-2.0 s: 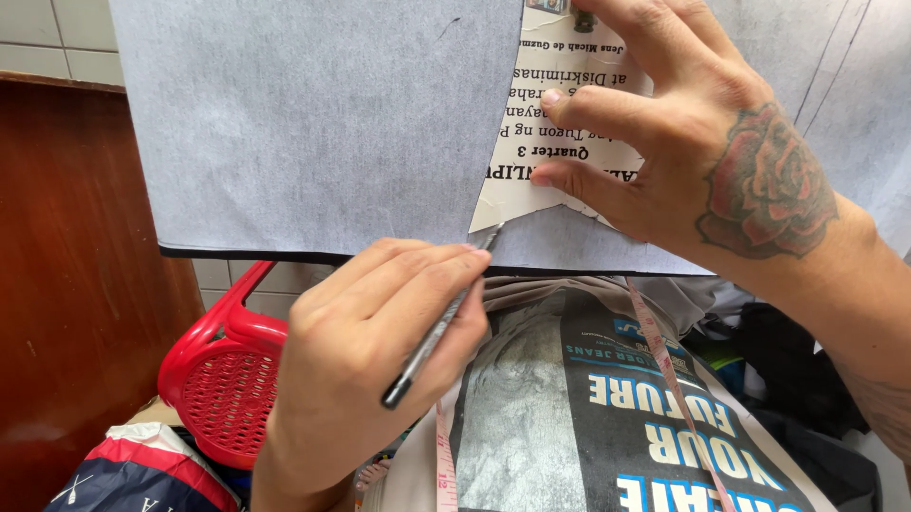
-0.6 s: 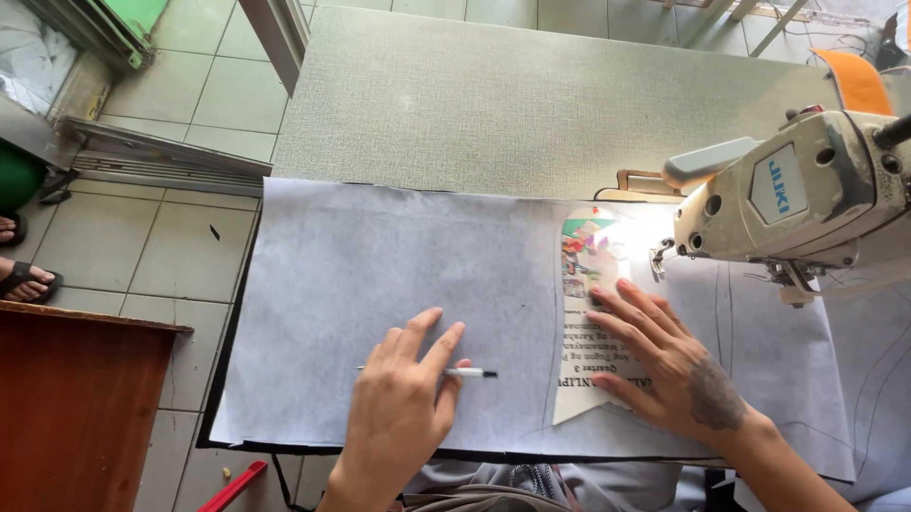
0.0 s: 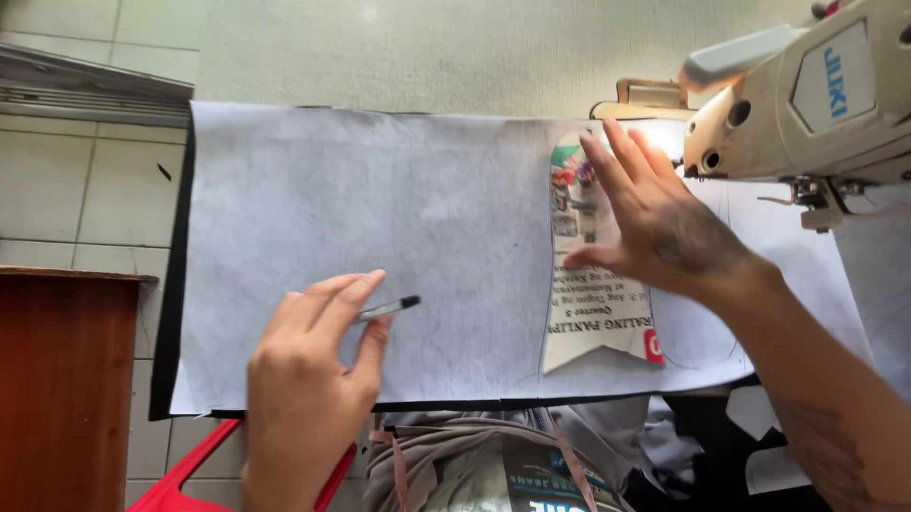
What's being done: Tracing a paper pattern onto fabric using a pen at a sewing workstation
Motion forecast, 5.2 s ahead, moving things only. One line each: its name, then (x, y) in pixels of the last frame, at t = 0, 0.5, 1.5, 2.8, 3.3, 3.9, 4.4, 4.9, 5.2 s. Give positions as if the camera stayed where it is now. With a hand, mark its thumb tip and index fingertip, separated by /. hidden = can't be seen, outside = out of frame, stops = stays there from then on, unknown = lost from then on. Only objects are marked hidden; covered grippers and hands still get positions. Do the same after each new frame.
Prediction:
black-capped ballpoint pen: (362, 316) (300, 308) (644, 258) (578, 314) (663, 307) (558, 289) (562, 290) (567, 280) (565, 281)
printed paper pattern piece: (598, 249) (573, 214) (503, 236) stops
left hand: (385, 317)/(380, 273) (329, 304)/(317, 277) (482, 302)/(476, 208) (491, 319)/(488, 223) (488, 320)/(489, 223) (489, 323)/(491, 225) (488, 321)/(487, 224) (491, 321)/(493, 217) (490, 318)/(491, 217)
right hand: (570, 269)/(588, 136) (578, 128)/(635, 125) (604, 289)/(605, 276) (536, 302)/(536, 267) (620, 281)/(638, 249) (518, 288)/(523, 234) stops

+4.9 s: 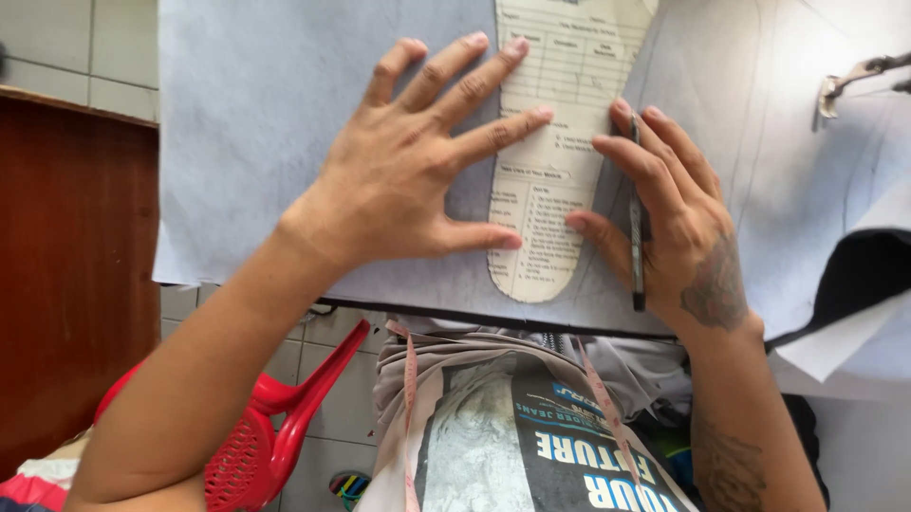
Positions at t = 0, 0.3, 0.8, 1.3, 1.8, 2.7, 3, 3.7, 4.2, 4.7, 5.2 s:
black-capped ballpoint pen: (636, 213) (632, 214) (632, 215) (632, 215) (631, 215) (632, 214) (772, 215) hidden hidden outside outside
left hand: (523, 250)/(552, 109) (522, 246)/(550, 108) (526, 239)/(549, 113) (527, 241)/(547, 112) (535, 247)/(544, 114) (534, 265)/(583, 116) (530, 269)/(609, 95) (524, 267)/(584, 90) stops
right hand: (574, 212)/(603, 140) (574, 209)/(599, 139) (572, 212)/(601, 140) (575, 212)/(602, 142) (573, 209)/(601, 140) (574, 211)/(601, 140) (732, 154)/(732, 83) unknown

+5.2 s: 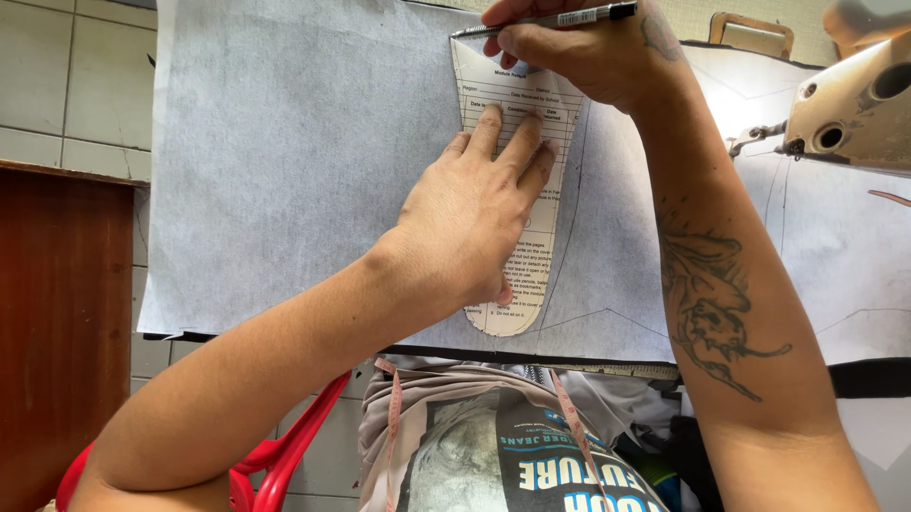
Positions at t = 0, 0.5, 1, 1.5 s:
black-capped ballpoint pen: (547, 21) (559, 28) (591, 48) (613, 47)
right hand: (503, 37)/(486, 25) (532, 46)/(512, 41) (583, 60)/(566, 61) (636, 41)/(648, 69)

